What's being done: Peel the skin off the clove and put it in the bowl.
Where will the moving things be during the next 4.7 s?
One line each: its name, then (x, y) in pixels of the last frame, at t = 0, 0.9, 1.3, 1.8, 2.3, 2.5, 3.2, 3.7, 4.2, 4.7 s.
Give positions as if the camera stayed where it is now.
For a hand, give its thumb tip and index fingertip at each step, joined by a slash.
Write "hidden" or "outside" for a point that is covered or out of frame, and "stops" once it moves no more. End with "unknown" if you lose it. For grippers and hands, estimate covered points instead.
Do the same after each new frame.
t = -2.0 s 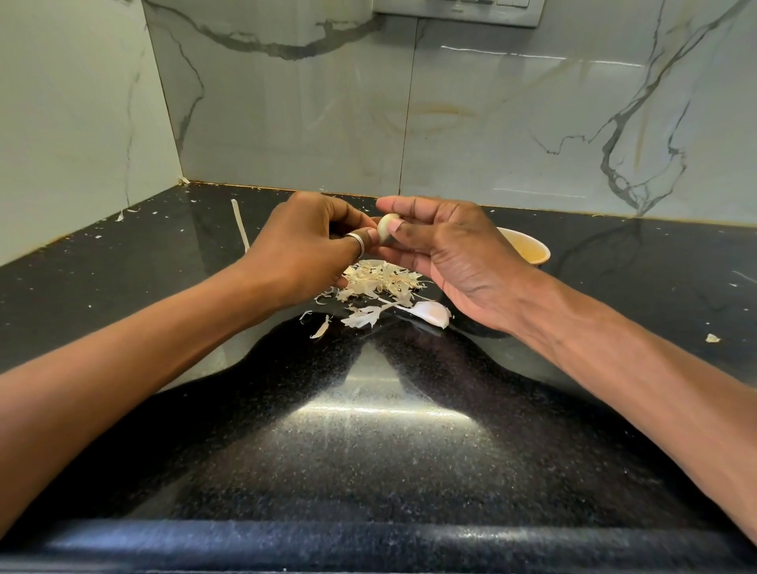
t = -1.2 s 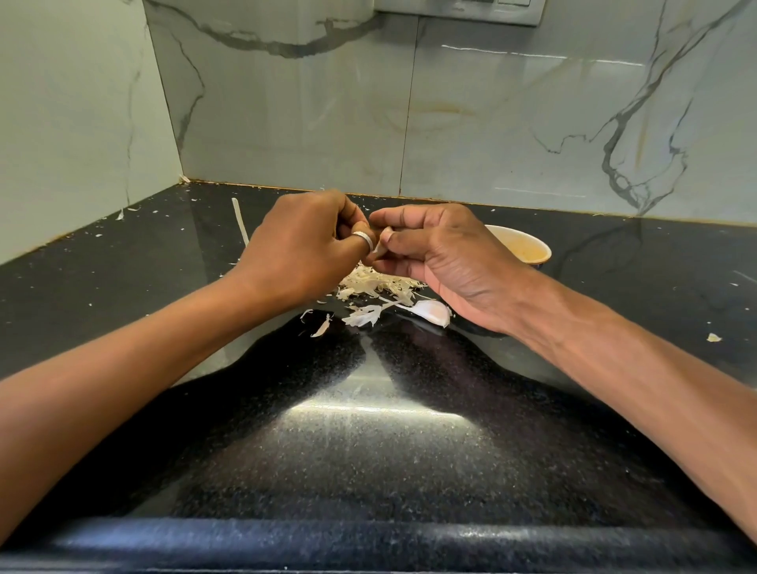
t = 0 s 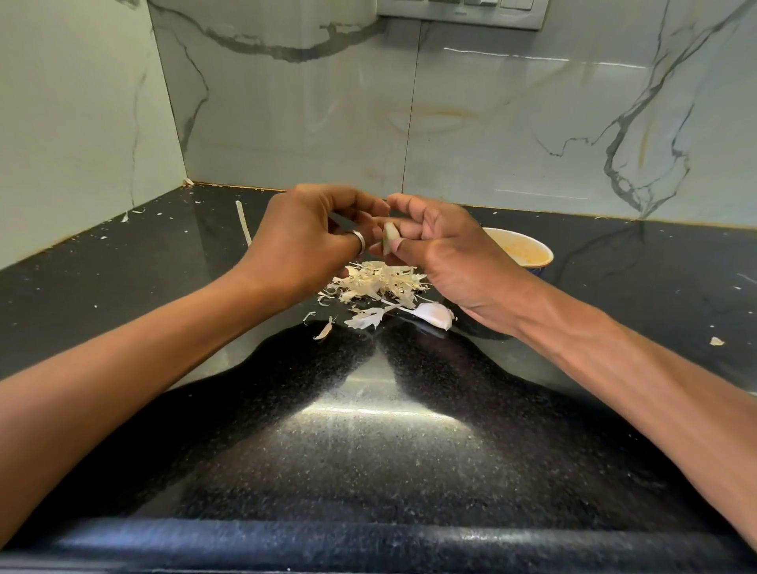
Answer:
small pale yellow garlic clove: (390, 236) (383, 227) (385, 226) (399, 212) (400, 208) (400, 215) (381, 210) (395, 216) (460, 200) hidden
left hand: (382, 230)/(386, 211) (375, 220)/(372, 212) (384, 222)/(376, 224) (371, 226)/(370, 219) (364, 233)/(348, 237) (376, 221)/(366, 206) (375, 211)/(381, 202) (374, 219)/(385, 213) (375, 239)/(339, 242) (350, 249)/(356, 248)
right hand: (389, 246)/(389, 204) (384, 251)/(384, 226) (389, 251)/(387, 223) (397, 230)/(396, 210) (406, 222)/(393, 200) (411, 228)/(395, 208) (411, 232)/(394, 209) (413, 217)/(404, 207) (467, 197)/(461, 189) (504, 221)/(480, 223)

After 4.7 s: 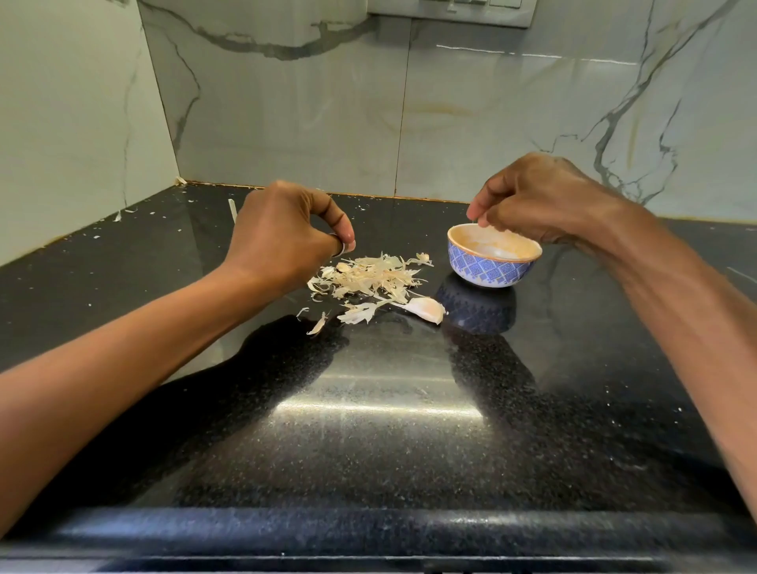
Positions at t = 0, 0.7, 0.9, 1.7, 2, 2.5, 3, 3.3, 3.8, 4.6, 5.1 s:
pinkish-white garlic clove with thin stem: (426, 309) (428, 311) (424, 315) (405, 219) (390, 215) (379, 214) (373, 216) (373, 223) (373, 232) (378, 238) (377, 231)
left hand: (343, 246)/(349, 244) (343, 232)/(346, 236) (348, 229)/(347, 234) (373, 166)/(371, 170) (395, 229)/(393, 195) (380, 231)/(385, 209) (378, 232)/(390, 226) (374, 238)/(390, 226) (376, 242)/(383, 251) (376, 252)/(389, 248) (380, 247)/(392, 245)
right hand: (494, 217)/(471, 219) (407, 311)/(408, 297) (405, 325)/(406, 306) (398, 231)/(395, 209) (392, 227)/(391, 204) (390, 226)/(381, 200) (385, 226)/(373, 210) (387, 223)/(375, 222) (389, 224)/(377, 235) (394, 227)/(378, 247) (396, 228)/(378, 236)

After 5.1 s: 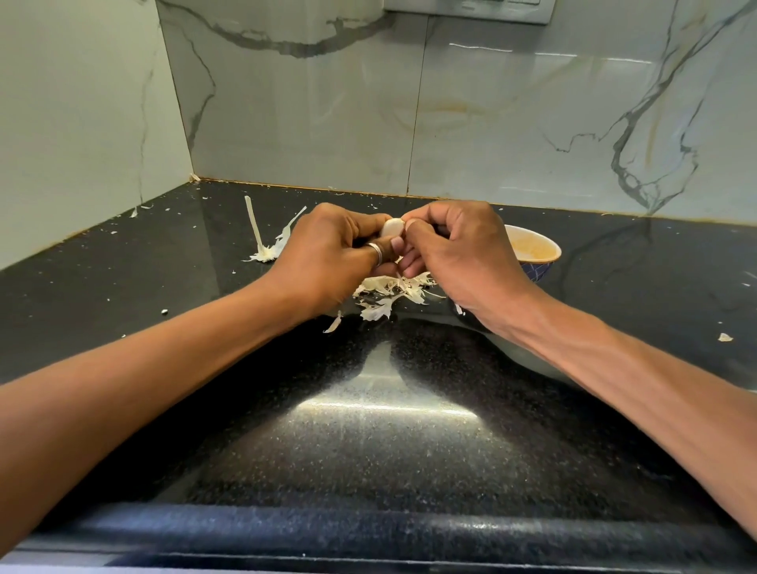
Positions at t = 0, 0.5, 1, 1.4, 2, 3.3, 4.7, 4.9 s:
pinkish-white garlic clove with thin stem: (393, 230) (390, 226) (392, 228) (392, 228) (394, 231) (391, 214) (397, 226) (396, 216)
left hand: (396, 246)/(408, 244) (394, 241)/(409, 235) (396, 243)/(408, 242) (393, 243)/(407, 241) (389, 245)/(403, 238) (391, 227)/(411, 231) (389, 234)/(403, 242) (389, 227)/(408, 230)

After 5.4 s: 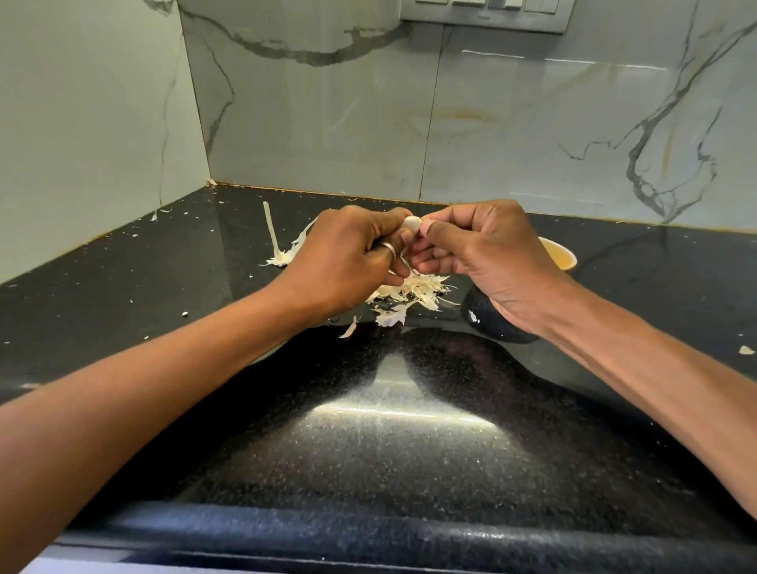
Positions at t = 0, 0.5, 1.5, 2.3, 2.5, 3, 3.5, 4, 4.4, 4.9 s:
pinkish-white garlic clove with thin stem: (410, 225) (411, 224) (412, 226) (414, 223) (410, 220) (411, 223) (414, 226) (405, 216) (388, 208) (402, 213)
left hand: (402, 233)/(417, 240) (407, 229)/(422, 228) (408, 235)/(421, 230) (407, 232)/(422, 219) (406, 228)/(422, 225) (406, 233)/(420, 230) (410, 238)/(425, 230) (405, 223)/(419, 224) (385, 208)/(402, 218) (396, 217)/(419, 218)

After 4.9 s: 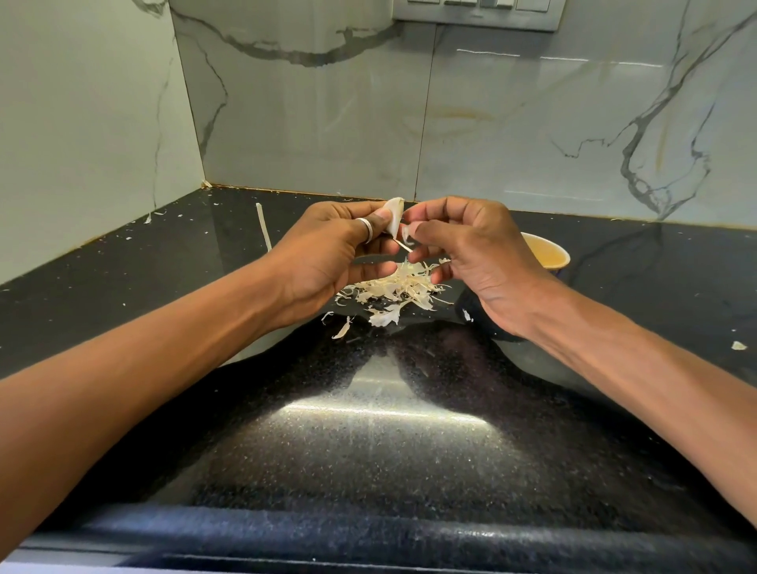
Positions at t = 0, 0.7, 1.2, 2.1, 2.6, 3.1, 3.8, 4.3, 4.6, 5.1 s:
pinkish-white garlic clove with thin stem: (394, 213) (402, 211) (412, 216) (400, 236) (401, 234) (408, 224) (417, 212) stops
left hand: (388, 217)/(411, 218) (393, 221)/(413, 222) (394, 220)/(405, 215) (397, 227)/(396, 235) (383, 229)/(390, 237) (378, 219)/(380, 239) (373, 228)/(369, 252) (369, 241)/(375, 235) (404, 206)/(401, 215) (380, 214)/(382, 224)
right hand: (412, 232)/(409, 222) (398, 228)/(396, 209) (401, 233)/(414, 213) (392, 248)/(397, 230) (387, 254)/(398, 234) (401, 242)/(409, 219) (410, 225)/(421, 202) (412, 229)/(422, 203) (401, 235)/(409, 209) (411, 226)/(417, 203)

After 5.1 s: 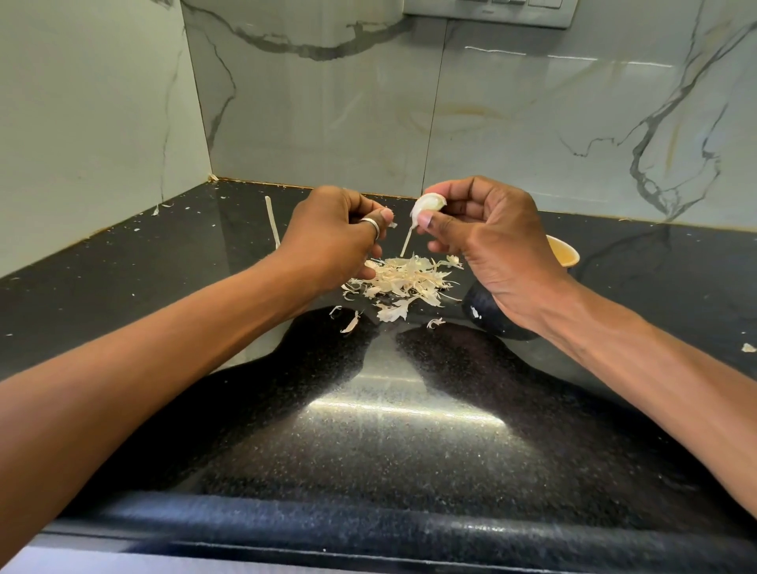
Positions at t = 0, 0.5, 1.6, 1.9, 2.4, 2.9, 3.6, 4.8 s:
pinkish-white garlic clove with thin stem: (428, 207) (426, 208) (422, 218) (421, 218) (415, 224) (416, 220) (408, 232) (410, 236)
left hand: (389, 209)/(391, 219) (412, 214)/(415, 205) (401, 237)/(418, 206) (399, 226)/(413, 208) (387, 204)/(397, 198) (396, 222)/(405, 230) (382, 215)/(402, 214) (408, 224)/(412, 225)
right hand: (421, 221)/(427, 198) (421, 222)/(425, 200) (420, 232)/(414, 210) (418, 231)/(412, 209) (414, 237)/(405, 219) (414, 231)/(409, 211) (403, 249)/(400, 227) (402, 249)/(392, 220)

